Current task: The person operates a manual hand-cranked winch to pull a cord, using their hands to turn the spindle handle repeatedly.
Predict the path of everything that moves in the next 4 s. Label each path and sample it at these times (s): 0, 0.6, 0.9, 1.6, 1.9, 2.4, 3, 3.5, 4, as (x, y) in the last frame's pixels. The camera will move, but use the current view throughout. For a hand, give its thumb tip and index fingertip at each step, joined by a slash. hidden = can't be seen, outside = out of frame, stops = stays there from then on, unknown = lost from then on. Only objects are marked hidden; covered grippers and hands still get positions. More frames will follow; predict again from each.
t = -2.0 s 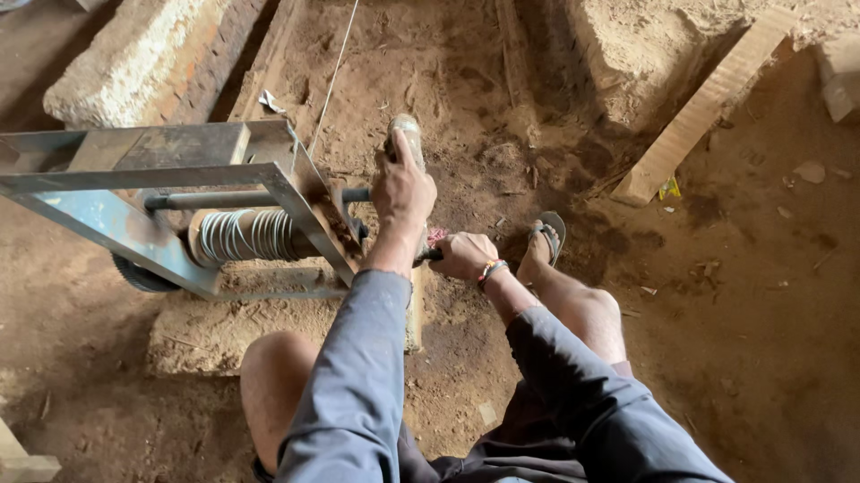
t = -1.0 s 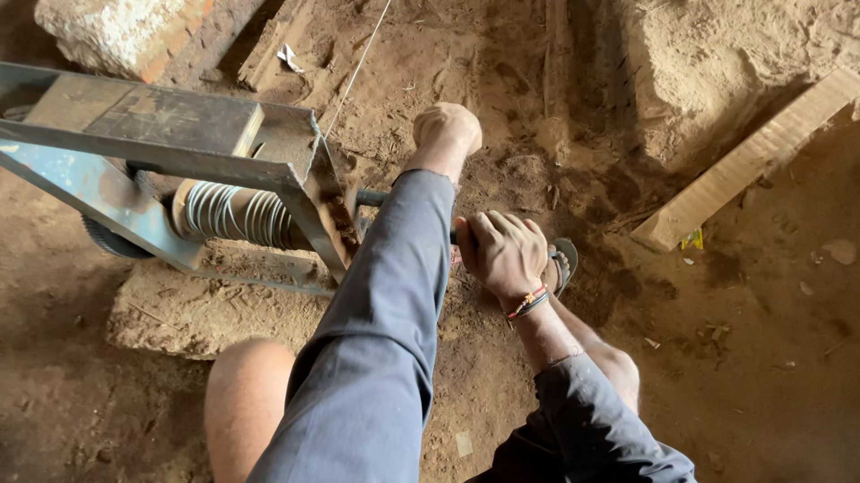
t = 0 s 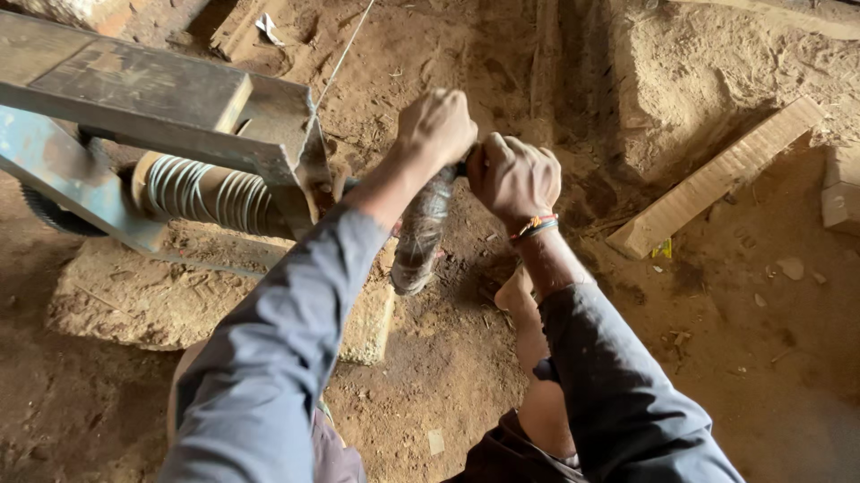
cloth-wrapped winch handwheel with crank handle: (427, 208) (431, 188) (435, 186) (417, 225) (406, 213) (414, 204) (444, 208) (449, 211) (439, 206)
left hand: (460, 112)/(452, 108) (423, 263)/(423, 222) (424, 270)/(426, 224) (453, 157)/(446, 125) (449, 153)/(437, 143) (438, 146)/(437, 135) (467, 197)/(446, 144) (463, 176)/(446, 152) (465, 270)/(449, 205)
right hand: (478, 143)/(491, 162) (475, 113)/(491, 132) (474, 121)/(485, 132) (430, 211)/(451, 213) (426, 226)/(443, 238) (425, 256)/(436, 273) (451, 292)/(462, 280) (494, 132)/(507, 114) (465, 190)/(469, 206)

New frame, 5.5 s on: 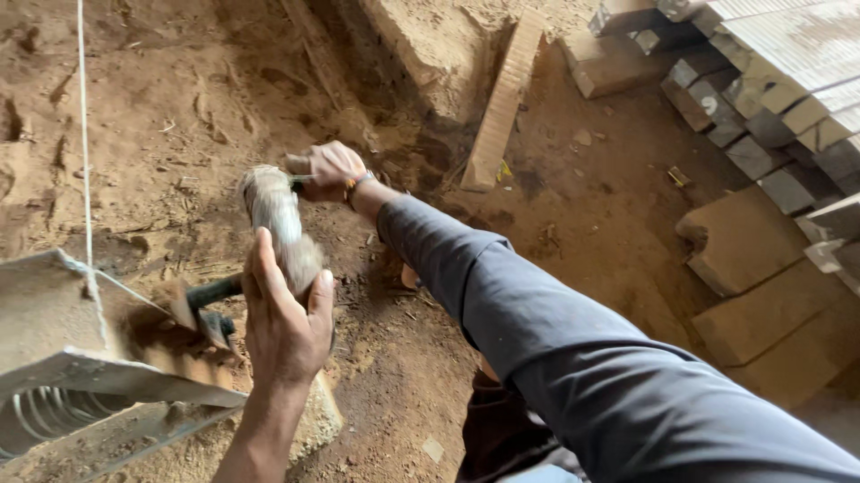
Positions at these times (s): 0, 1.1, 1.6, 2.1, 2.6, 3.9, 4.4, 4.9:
cloth-wrapped winch handwheel with crank handle: (281, 239) (278, 248) (278, 240) (286, 252) (275, 251) (263, 241) (283, 261) (272, 254)
left hand: (326, 276)/(254, 232) (305, 255)/(240, 223) (314, 264)/(247, 228) (309, 263)/(240, 226) (314, 268)/(240, 237) (316, 287)/(239, 254) (315, 277)/(243, 242) (303, 249)/(244, 210)
right hand: (297, 173)/(294, 163) (322, 268)/(346, 260) (278, 165)/(301, 156) (320, 259)/(324, 255) (350, 327)/(356, 323) (262, 143)/(274, 147) (327, 305)/(342, 305) (339, 293)/(359, 304)

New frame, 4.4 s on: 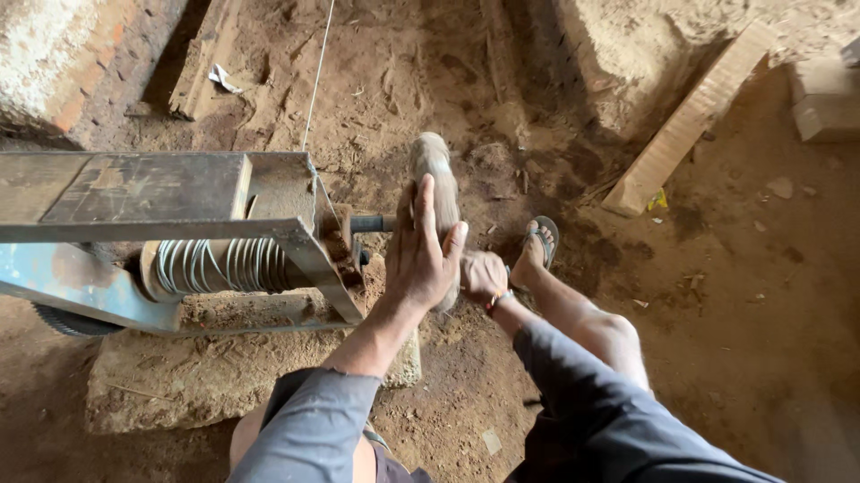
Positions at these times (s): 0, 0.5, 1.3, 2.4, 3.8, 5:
cloth-wrapped winch handwheel with crank handle: (435, 212) (434, 200) (446, 192) (437, 189) (441, 188) (439, 196)
left hand: (463, 226)/(425, 179) (459, 202)/(430, 157) (467, 226)/(427, 170) (477, 221)/(435, 172) (474, 192)/(430, 151) (464, 224)/(422, 171)
right hand: (451, 265)/(462, 271) (471, 251)/(483, 267) (466, 141)/(463, 140) (463, 107)/(485, 130) (478, 147)/(504, 169) (461, 271)/(469, 277)

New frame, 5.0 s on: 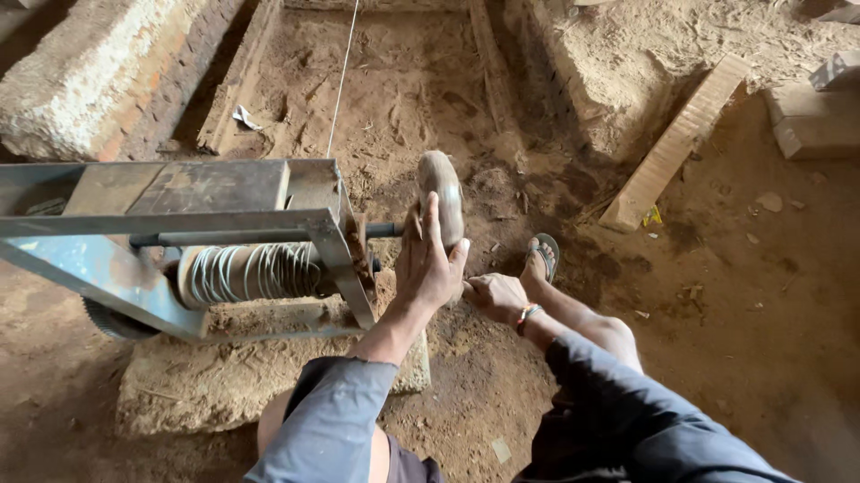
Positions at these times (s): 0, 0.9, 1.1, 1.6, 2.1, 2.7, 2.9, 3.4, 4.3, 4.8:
cloth-wrapped winch handwheel with crank handle: (442, 217) (438, 202) (442, 207) (443, 206) (438, 196) (447, 201) (443, 204) (442, 193) (444, 200) (440, 192)
left hand: (465, 240)/(427, 193) (465, 234)/(430, 186) (459, 239)/(422, 189) (465, 230)/(422, 186) (473, 245)/(431, 195) (464, 244)/(422, 192) (464, 238)/(424, 187) (475, 255)/(440, 200) (460, 245)/(427, 192) (472, 260)/(435, 198)
right hand: (463, 289)/(472, 295) (457, 155)/(466, 151) (452, 192)/(457, 188) (466, 296)/(474, 298) (460, 151)/(475, 152) (455, 255)/(464, 253) (460, 299)/(469, 294) (475, 191)/(483, 182) (466, 288)/(483, 294) (465, 145)/(484, 155)

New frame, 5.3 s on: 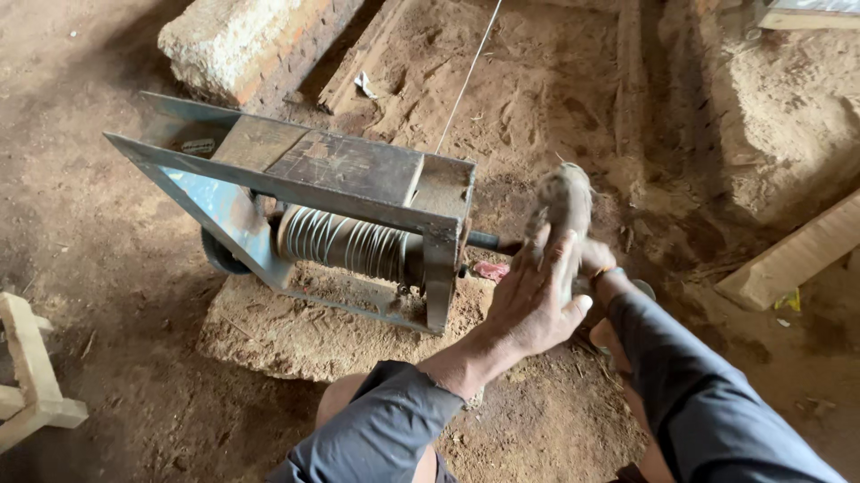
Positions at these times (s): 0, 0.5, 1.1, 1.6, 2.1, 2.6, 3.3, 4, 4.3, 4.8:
cloth-wrapped winch handwheel with crank handle: (563, 228) (569, 235) (565, 232) (557, 245) (566, 234) (568, 238) (574, 239) (564, 253) (572, 246) (568, 234)
right hand: (556, 252)/(566, 256) (580, 305)/(591, 301) (575, 208)/(585, 207) (544, 336)/(551, 329) (590, 211)/(602, 197) (565, 262)/(572, 258) (610, 213)/(616, 216) (563, 311)/(569, 307) (574, 335)/(575, 328) (606, 180)/(612, 182)

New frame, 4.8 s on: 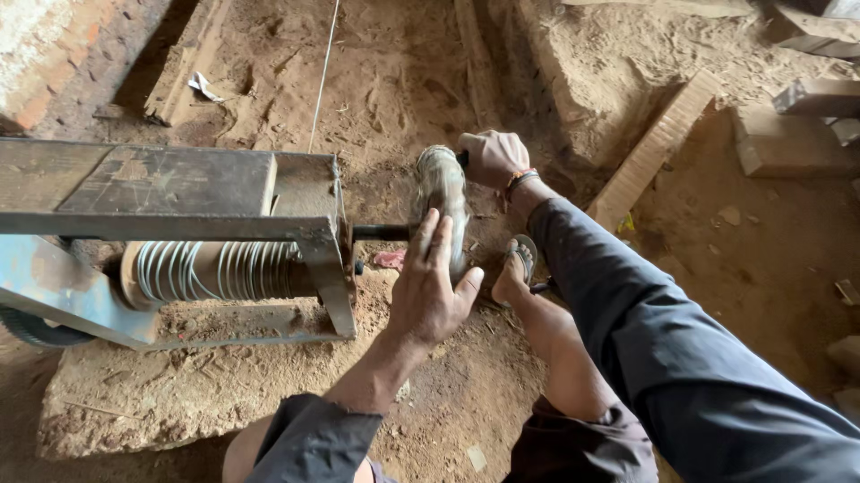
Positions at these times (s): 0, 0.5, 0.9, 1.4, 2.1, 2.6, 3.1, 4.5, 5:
left hand: (476, 270)/(439, 215) (477, 266)/(443, 215) (482, 272)/(450, 216) (480, 263)/(446, 201) (475, 266)/(442, 210) (487, 270)/(447, 198) (480, 267)/(446, 199) (474, 272)/(439, 206) (473, 270)/(438, 208)
right hand: (463, 153)/(469, 154) (454, 289)/(460, 287) (474, 276)/(486, 269) (464, 155)/(468, 155) (467, 313)/(469, 307) (474, 158)/(483, 156) (457, 217)/(459, 215) (454, 210)/(459, 215) (469, 299)/(482, 302)

